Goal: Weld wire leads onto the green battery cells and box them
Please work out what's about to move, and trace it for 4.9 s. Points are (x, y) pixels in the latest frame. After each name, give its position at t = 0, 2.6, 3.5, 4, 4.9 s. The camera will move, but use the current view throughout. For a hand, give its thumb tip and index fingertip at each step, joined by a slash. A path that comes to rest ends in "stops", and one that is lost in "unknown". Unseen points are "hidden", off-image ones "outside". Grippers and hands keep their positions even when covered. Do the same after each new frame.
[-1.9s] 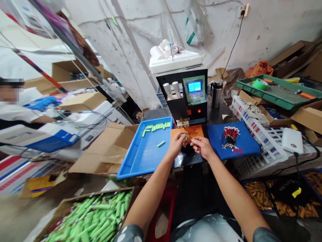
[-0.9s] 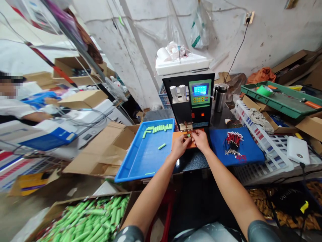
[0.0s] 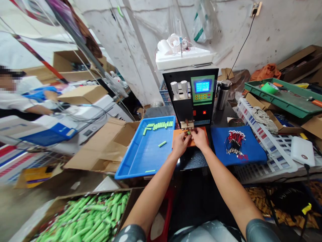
green battery cell: (163, 144) (163, 144) (163, 144) (162, 141) (190, 135)
red and black wire lead: hidden (234, 135) (195, 155) (200, 151) (196, 134)
right hand: (190, 130)/(190, 132) (237, 129)/(237, 130) (195, 157)/(195, 154) (198, 153)/(199, 154) (196, 131)/(197, 134)

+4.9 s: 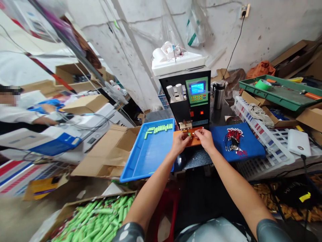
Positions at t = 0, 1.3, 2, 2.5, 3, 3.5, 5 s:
green battery cell: (189, 134) (188, 132) (188, 133) (190, 137) (192, 144) (191, 137) (188, 132)
red and black wire lead: (194, 133) (191, 131) (191, 132) (194, 145) (196, 146) (196, 138) (191, 131)
right hand: (194, 131)/(195, 134) (190, 131)/(190, 132) (191, 131)/(192, 136) (192, 148)/(194, 150) (198, 146)/(197, 148) (198, 138)/(198, 139) (190, 130)/(189, 132)

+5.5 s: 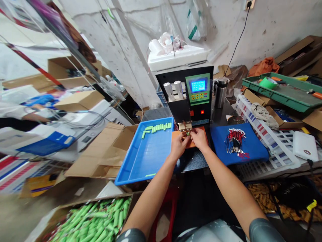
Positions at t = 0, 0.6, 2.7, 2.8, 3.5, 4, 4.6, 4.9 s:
red and black wire lead: hidden hidden (235, 127) (231, 131) (200, 146) (188, 147) (190, 134) (191, 136)
left hand: (189, 136)/(190, 135) (189, 137)/(190, 135) (122, 199)/(120, 189) (152, 181)/(150, 174) (197, 153)/(197, 151) (184, 147)/(185, 149) (149, 134)/(150, 132) (148, 135)/(149, 136)
right hand: (190, 131)/(189, 133) (190, 132)/(189, 133) (236, 123)/(236, 127) (231, 125)/(232, 128) (202, 138)/(202, 142) (188, 144)/(190, 146) (191, 133)/(193, 136) (191, 134)/(193, 136)

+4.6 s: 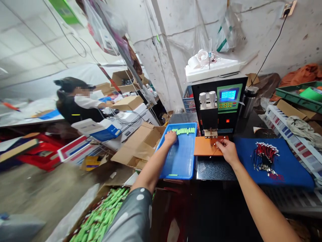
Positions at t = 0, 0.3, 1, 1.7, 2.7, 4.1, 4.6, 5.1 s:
green battery cell: hidden hidden (184, 147) (198, 143) (212, 142) (212, 142) (213, 143) (215, 146)
red and black wire lead: (215, 143) (216, 144) (217, 144) (217, 142) (216, 140) (215, 140) (216, 142) (216, 157)
left hand: (174, 136)/(175, 135) (173, 137)/(174, 138) (186, 148)/(187, 147) (200, 147)/(200, 144) (215, 146)/(215, 142) (214, 145)/(215, 141) (215, 146)/(215, 146) (219, 150)/(217, 151)
right hand: (216, 142)/(217, 145) (216, 142)/(217, 145) (217, 142)/(217, 144) (218, 141)/(217, 144) (215, 138)/(214, 140) (213, 139)/(213, 139) (216, 140)/(216, 146) (212, 160)/(214, 161)

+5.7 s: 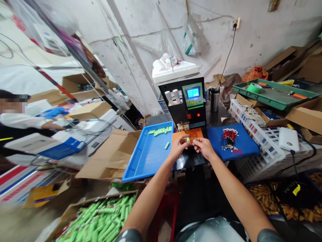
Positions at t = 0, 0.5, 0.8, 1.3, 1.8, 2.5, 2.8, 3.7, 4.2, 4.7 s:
green battery cell: (188, 140) (187, 136) (186, 134) (185, 133) (185, 133) (185, 133) (185, 134) (186, 135) hidden hidden
red and black wire lead: (192, 143) (191, 138) (189, 133) (188, 132) (187, 132) (188, 132) (188, 132) (188, 138) hidden hidden
left hand: (190, 141)/(190, 136) (188, 137)/(189, 139) stops
right hand: (193, 141)/(194, 144) (191, 137)/(193, 138) (188, 130)/(190, 133) (186, 130)/(187, 133) (186, 130)/(187, 133) (186, 131)/(186, 132) (186, 131)/(186, 133) (198, 136)/(198, 136) (228, 131)/(228, 132) (228, 132)/(228, 132)

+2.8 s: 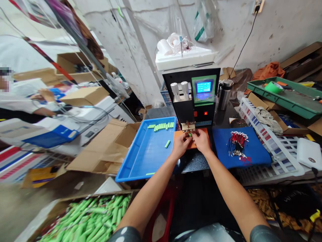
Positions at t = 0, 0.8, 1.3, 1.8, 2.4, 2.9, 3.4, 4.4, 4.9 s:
red and black wire lead: (193, 133) (193, 141) hidden hidden hidden hidden hidden hidden hidden
red and black wire lead: hidden hidden hidden hidden hidden hidden (238, 133) (207, 146) (200, 150)
right hand: (192, 132)/(191, 133) (205, 139)/(204, 139) (238, 136)/(237, 137) (237, 136)/(237, 136) (238, 135)/(235, 136) (231, 136)/(230, 136) (238, 124)/(240, 128) (211, 140)/(208, 140) (196, 153)/(198, 154)

